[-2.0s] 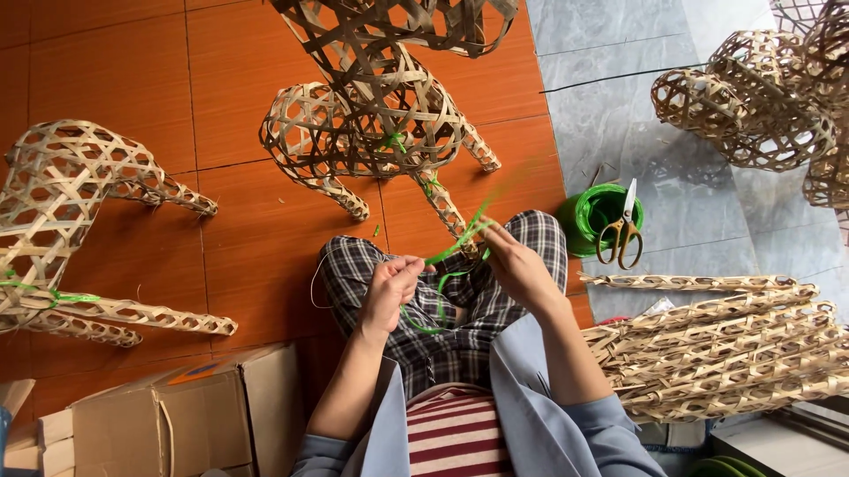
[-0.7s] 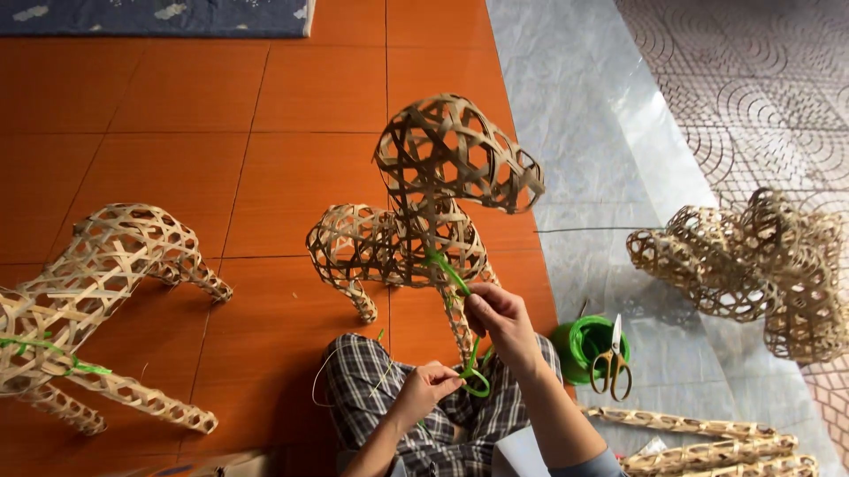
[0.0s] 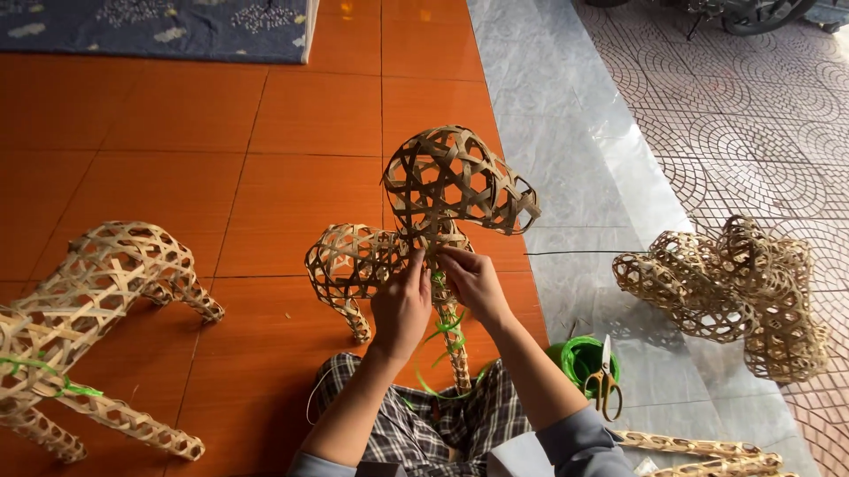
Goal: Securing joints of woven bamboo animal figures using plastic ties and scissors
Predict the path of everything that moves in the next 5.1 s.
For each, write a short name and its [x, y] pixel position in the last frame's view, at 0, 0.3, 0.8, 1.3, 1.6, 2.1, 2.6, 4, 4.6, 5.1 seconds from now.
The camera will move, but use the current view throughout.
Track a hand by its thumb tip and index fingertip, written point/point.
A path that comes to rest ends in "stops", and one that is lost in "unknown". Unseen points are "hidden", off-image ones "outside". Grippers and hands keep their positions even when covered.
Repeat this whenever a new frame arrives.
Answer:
green plastic tie strip: [444, 322] [447, 329] [453, 331] [456, 331] [451, 310] [456, 331] [456, 329] [473, 312] [457, 315] [453, 308]
woven bamboo animal figure: [427, 238] [422, 239] [427, 238] [436, 239] [439, 240] [445, 245] [444, 239] [441, 234] stops
left hand: [426, 272]/[422, 248] [425, 270]/[424, 253] [431, 253]/[428, 243] [422, 254]/[425, 246] [426, 261]/[428, 252] [440, 267]/[443, 254] [430, 260]/[431, 255] [444, 282]/[444, 288] [457, 265]/[458, 265] [452, 267]/[453, 264]
right hand: [441, 256]/[432, 253] [438, 249]/[430, 258] [447, 247]/[440, 259] [488, 280]/[486, 257] [474, 252]/[474, 253] [461, 251]/[450, 250] [456, 249]/[447, 244] [460, 229]/[453, 239] [462, 282]/[453, 247] [463, 263]/[459, 262]

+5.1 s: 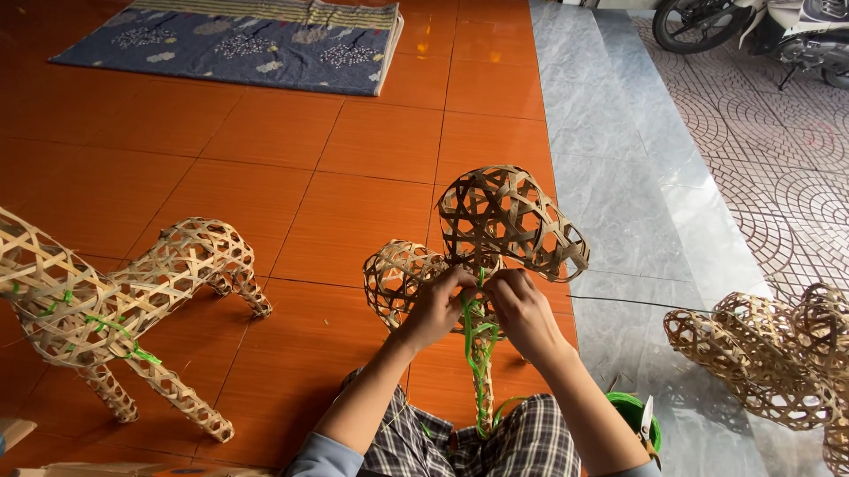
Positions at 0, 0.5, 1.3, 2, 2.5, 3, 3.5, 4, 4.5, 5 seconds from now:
green plastic tie strip: [472, 334] [477, 333] [461, 343] [484, 336] [473, 338] [527, 323] [514, 321] [526, 327] [540, 336] [550, 333]
left hand: [477, 293]/[478, 291] [475, 274]/[478, 281] [467, 296]/[463, 302] [463, 291]/[472, 288] [466, 283]/[473, 278] [465, 280]/[466, 281] [461, 272]/[463, 268] [455, 276]/[461, 271] [456, 287]/[460, 279] [455, 284]/[454, 295]
right hand: [487, 290]/[484, 289] [481, 279]/[471, 274] [493, 278]/[488, 280] [480, 282]/[480, 279] [474, 298]/[474, 300] [479, 289]/[467, 259] [470, 281]/[465, 277] [469, 283]/[465, 281] [477, 282]/[470, 274] [497, 277]/[493, 273]

